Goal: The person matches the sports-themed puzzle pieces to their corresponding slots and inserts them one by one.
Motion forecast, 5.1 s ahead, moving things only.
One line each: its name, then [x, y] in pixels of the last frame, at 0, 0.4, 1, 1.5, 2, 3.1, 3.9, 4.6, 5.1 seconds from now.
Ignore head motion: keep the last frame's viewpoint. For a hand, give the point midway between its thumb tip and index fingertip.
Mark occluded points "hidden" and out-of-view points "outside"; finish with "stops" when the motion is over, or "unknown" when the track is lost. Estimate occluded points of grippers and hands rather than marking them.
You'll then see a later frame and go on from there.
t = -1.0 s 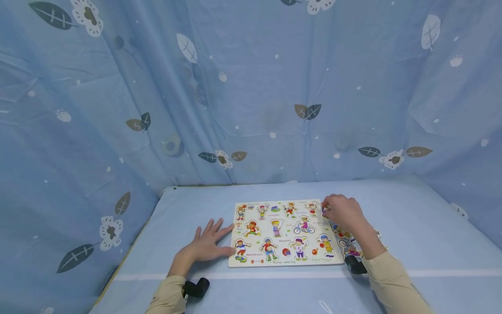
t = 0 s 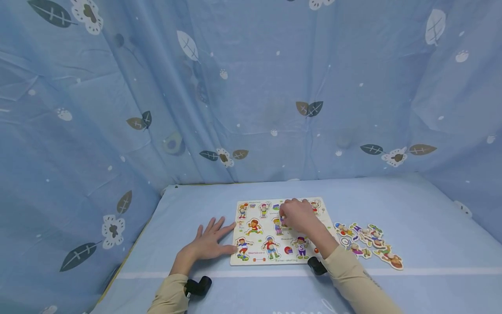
right hand: [279, 219] [276, 224] [275, 227] [273, 230] [274, 230] [283, 227] [305, 220] [332, 216] [338, 224]

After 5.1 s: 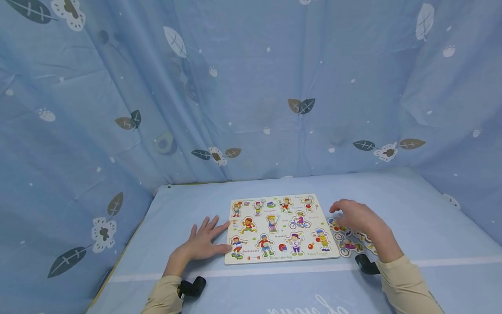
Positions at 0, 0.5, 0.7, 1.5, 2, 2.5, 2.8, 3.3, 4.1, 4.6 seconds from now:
table tennis player puzzle piece with blue cap: [336, 226] [336, 226] [336, 225] [335, 224] [335, 221] [331, 223] [327, 226] [324, 236] stops
right hand: [332, 220] [337, 228] [337, 227] [337, 225] [335, 222] [330, 225] [326, 228] [321, 234] [322, 239] [321, 240]

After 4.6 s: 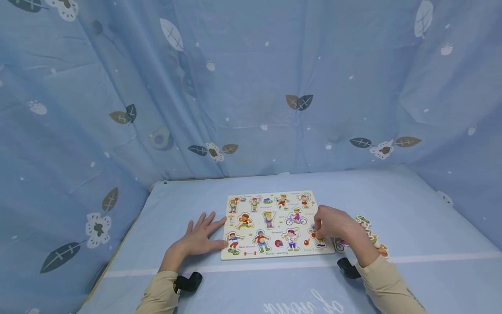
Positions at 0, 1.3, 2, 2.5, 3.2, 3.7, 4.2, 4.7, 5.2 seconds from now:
skateboarder puzzle piece with green board: hidden [364, 227] [364, 227] [364, 226] [360, 223] [357, 219] [349, 220] [340, 219] [322, 220]
right hand: [316, 236] [342, 214] [362, 227] [362, 227] [360, 222] [353, 220] [345, 219] [334, 219] [318, 220]

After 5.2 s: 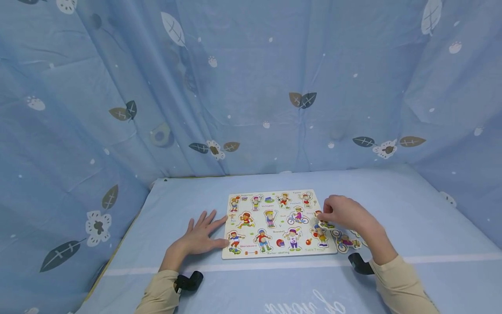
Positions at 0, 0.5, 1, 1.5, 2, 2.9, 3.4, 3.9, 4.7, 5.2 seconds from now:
skateboarder puzzle piece with green board: [325, 221] [316, 220] [292, 216] [275, 211] [257, 216] [235, 242] stops
right hand: [320, 220] [312, 219] [288, 214] [271, 210] [253, 217] [233, 240] [231, 242] [236, 243] [262, 219] [298, 210]

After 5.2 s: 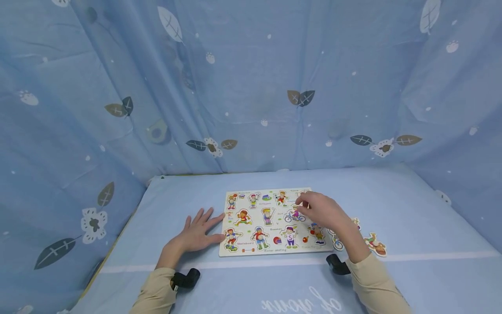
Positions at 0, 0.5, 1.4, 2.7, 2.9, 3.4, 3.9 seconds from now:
baseball player puzzle piece in white and purple: hidden hidden [350, 223] [347, 214] [346, 214] [342, 212] [339, 210]
right hand: [295, 208] [326, 207] [349, 222] [350, 216] [350, 215] [346, 215] [342, 214]

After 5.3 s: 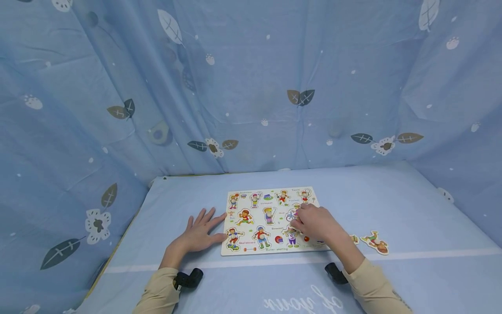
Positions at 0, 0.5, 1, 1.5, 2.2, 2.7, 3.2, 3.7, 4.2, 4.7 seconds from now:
baseball player puzzle piece in white and purple: [295, 226] [291, 233] stops
right hand: [295, 225] [288, 233] [288, 235] [288, 236] [290, 237] [297, 233] [322, 223] [337, 226] [341, 232] [341, 234]

